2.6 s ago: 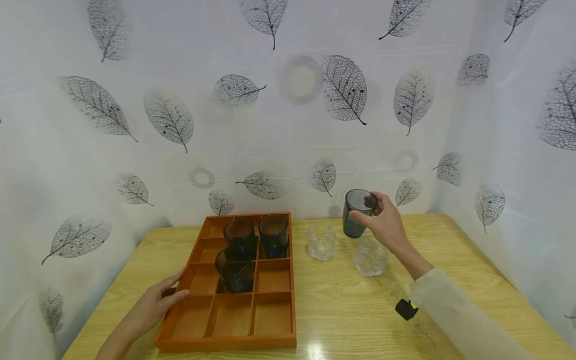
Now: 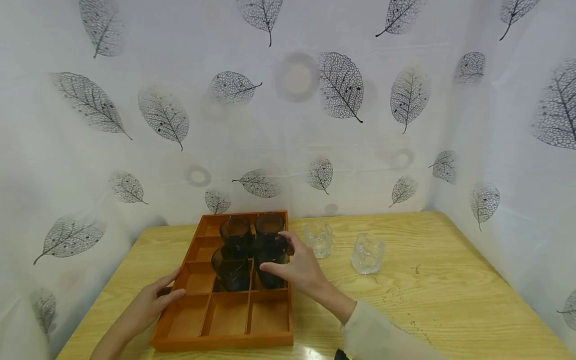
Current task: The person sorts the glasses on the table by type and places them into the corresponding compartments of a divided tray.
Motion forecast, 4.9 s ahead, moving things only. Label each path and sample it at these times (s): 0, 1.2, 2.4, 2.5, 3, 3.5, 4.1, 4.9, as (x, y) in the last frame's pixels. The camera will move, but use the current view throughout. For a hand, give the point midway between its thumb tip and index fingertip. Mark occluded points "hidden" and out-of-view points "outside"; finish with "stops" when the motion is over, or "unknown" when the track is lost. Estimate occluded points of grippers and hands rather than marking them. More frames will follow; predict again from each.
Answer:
right hand: (268, 251) (274, 257) (319, 248) (323, 248) (348, 247) (376, 243) (397, 245) (380, 248)

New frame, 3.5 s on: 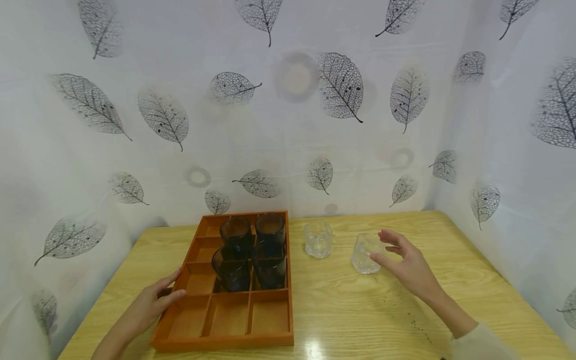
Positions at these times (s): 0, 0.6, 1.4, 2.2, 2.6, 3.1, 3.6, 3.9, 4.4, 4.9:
clear faceted glass: (367, 253) (367, 253) (367, 253) (368, 253) (369, 254) (368, 254) (363, 260) (355, 266) (327, 282) (294, 295)
right hand: (376, 243) (397, 245) (380, 248) (368, 247) (368, 248) (369, 250) (362, 255) (354, 261) (324, 279) (289, 292)

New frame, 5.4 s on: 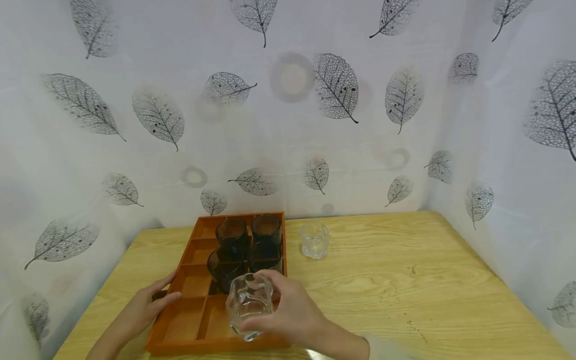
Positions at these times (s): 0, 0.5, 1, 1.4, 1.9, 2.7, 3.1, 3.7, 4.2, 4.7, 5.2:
clear faceted glass: (249, 305) (221, 312) (217, 310) (218, 308) (218, 310) (219, 310) (221, 311) stops
right hand: (244, 302) (216, 307) (211, 304) (211, 304) (213, 309) (217, 311) (218, 313) (220, 319) (219, 318) (234, 293) (282, 260)

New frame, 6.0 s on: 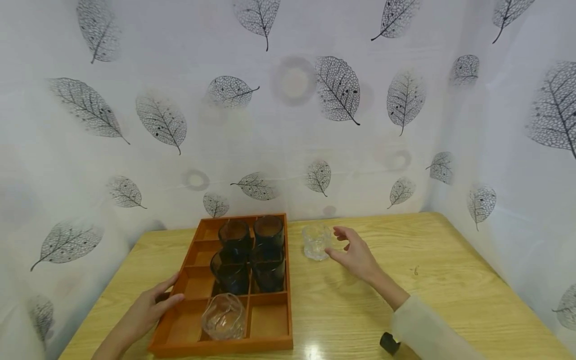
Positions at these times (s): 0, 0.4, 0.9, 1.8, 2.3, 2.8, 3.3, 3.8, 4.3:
clear faceted glass: (317, 243) (317, 243) (317, 242) (318, 245) (321, 255) (317, 271) (297, 293) (276, 303) (268, 307)
right hand: (329, 239) (327, 234) (320, 233) (318, 240) (319, 251) (315, 268) (296, 288) (275, 298) (266, 301)

